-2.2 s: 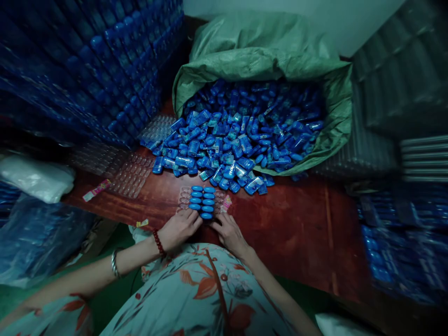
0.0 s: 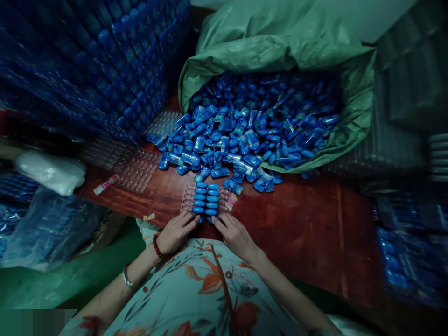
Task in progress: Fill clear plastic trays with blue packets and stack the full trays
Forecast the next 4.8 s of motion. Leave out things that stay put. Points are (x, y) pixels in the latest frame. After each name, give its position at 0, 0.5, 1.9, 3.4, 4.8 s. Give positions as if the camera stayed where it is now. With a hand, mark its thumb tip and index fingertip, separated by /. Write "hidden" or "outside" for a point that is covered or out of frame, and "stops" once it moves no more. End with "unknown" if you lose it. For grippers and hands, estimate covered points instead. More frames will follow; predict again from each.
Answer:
left hand: (191, 225)/(203, 219) (188, 212)/(194, 203) (189, 184)/(193, 181) (187, 187)/(197, 183) (188, 176)/(185, 168)
right hand: (220, 225)/(208, 218) (217, 221)/(210, 213) (242, 196)/(243, 190) (231, 196)/(232, 195) (247, 204)/(248, 199)

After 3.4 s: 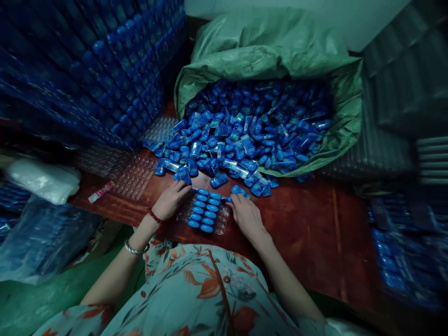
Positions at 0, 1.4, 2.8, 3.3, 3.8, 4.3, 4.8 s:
blue packet: hidden hidden hidden (177, 175) (162, 195) (182, 199) (184, 202)
blue packet: hidden hidden hidden hidden (252, 195) (223, 203) (223, 202)
left hand: (183, 193)/(193, 188) (184, 182)/(182, 174) (184, 202)/(193, 194) (180, 178)/(177, 175) (160, 198)/(158, 194) (174, 213)/(185, 205) (188, 216)/(187, 218)
right hand: (228, 202)/(229, 200) (244, 208)/(245, 203) (227, 206)/(219, 206) (229, 184)/(218, 181) (247, 199)/(249, 186) (227, 215)/(217, 210) (225, 214)/(215, 206)

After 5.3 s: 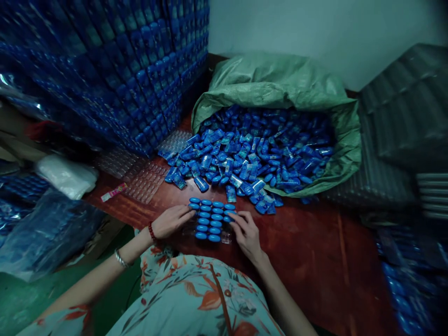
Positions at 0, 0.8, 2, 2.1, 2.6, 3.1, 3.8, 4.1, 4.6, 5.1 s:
blue packet: hidden (176, 187) (192, 206) stops
blue packet: hidden (252, 218) (228, 217) (227, 218) (226, 214) stops
blue packet: hidden hidden hidden hidden hidden (176, 195) (184, 216) (186, 212) (189, 210) (189, 210)
blue packet: hidden hidden hidden hidden (244, 212) (235, 233) (225, 222) stops
blue packet: hidden hidden hidden hidden hidden hidden hidden hidden (178, 187) (166, 202)
blue packet: hidden hidden hidden hidden hidden hidden hidden hidden (218, 192) (230, 190)
left hand: (190, 215)/(196, 212) (177, 193)/(175, 189) (184, 223)/(194, 213) (184, 218)/(192, 208) (211, 196)/(208, 190) (171, 197)/(170, 193) (179, 227)/(192, 222) (186, 231)/(196, 224) (179, 180)/(173, 170) (168, 203)/(169, 193)
right hand: (235, 218)/(229, 210) (252, 214)/(253, 208) (227, 229)/(222, 219) (235, 223)/(230, 214) (243, 212)/(245, 209) (239, 240)/(236, 233) (232, 234)/(220, 228) (232, 235)/(218, 225) (227, 190)/(214, 191) (236, 195)/(230, 183)

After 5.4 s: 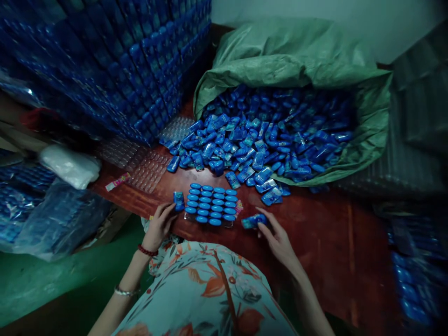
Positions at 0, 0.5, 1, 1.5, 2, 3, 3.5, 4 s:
clear plastic tray filled with blue packets: (211, 205) (211, 205) (211, 205) (211, 205) (211, 205) (209, 202) (147, 160) hidden
blue packet: (178, 201) (179, 197) (170, 208) (189, 203) (191, 205) (190, 204) hidden hidden
blue packet: (253, 221) (233, 224) (229, 223) (227, 216) (227, 215) (227, 214) hidden hidden
left hand: (174, 215)/(175, 204) (176, 207)/(178, 195) (165, 215)/(168, 207) (180, 217)/(194, 211) (180, 215)/(194, 211) (184, 216)/(191, 203) unknown
right hand: (258, 221)/(257, 206) (238, 227)/(238, 220) (237, 231)/(232, 224) (233, 226)/(222, 222) (232, 226)/(221, 217) (229, 225)/(224, 213) unknown

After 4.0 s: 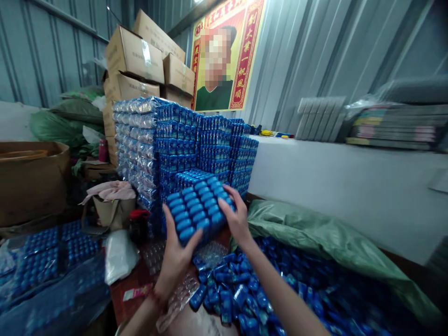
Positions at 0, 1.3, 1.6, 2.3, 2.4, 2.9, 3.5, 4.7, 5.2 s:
clear plastic tray: hidden (222, 256) (228, 261) outside outside outside stops
blue packet: hidden hidden hidden hidden hidden hidden (204, 329) outside outside
left hand: (197, 228)/(167, 206) (205, 260)/(209, 258) (206, 285)/(208, 280) outside outside outside/(229, 333) outside/(211, 318) outside outside

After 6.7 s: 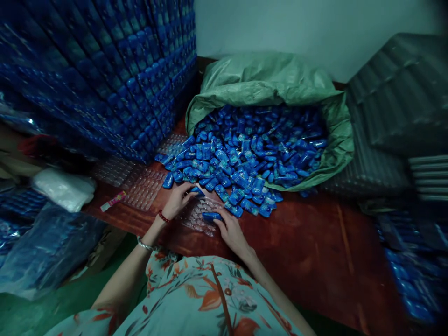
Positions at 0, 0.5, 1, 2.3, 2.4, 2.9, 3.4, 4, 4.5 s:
clear plastic tray: (202, 215) (203, 221) (201, 223) (200, 223) (200, 223) (200, 223) (203, 224) (210, 221) (232, 214)
blue packet: (196, 191) (191, 204) (190, 212) hidden hidden (193, 203) (193, 203) (202, 196) (224, 193)
blue packet: (211, 216) (219, 204) (216, 212) hidden hidden (204, 204) (208, 202) (213, 200) (235, 194)
left hand: (197, 192)/(197, 187) (189, 206)/(191, 195) (182, 217)/(191, 202) (189, 206)/(196, 205) (191, 206)/(197, 205) (192, 207)/(196, 193) (201, 216)/(185, 197) (207, 214)/(192, 188) (229, 208)/(216, 185)
right hand: (218, 217)/(213, 210) (222, 205)/(219, 199) (218, 213)/(217, 209) (211, 207)/(206, 205) (209, 206)/(205, 205) (213, 205)/(206, 201) (203, 204)/(202, 204) (210, 203)/(210, 197) (253, 193)/(246, 188)

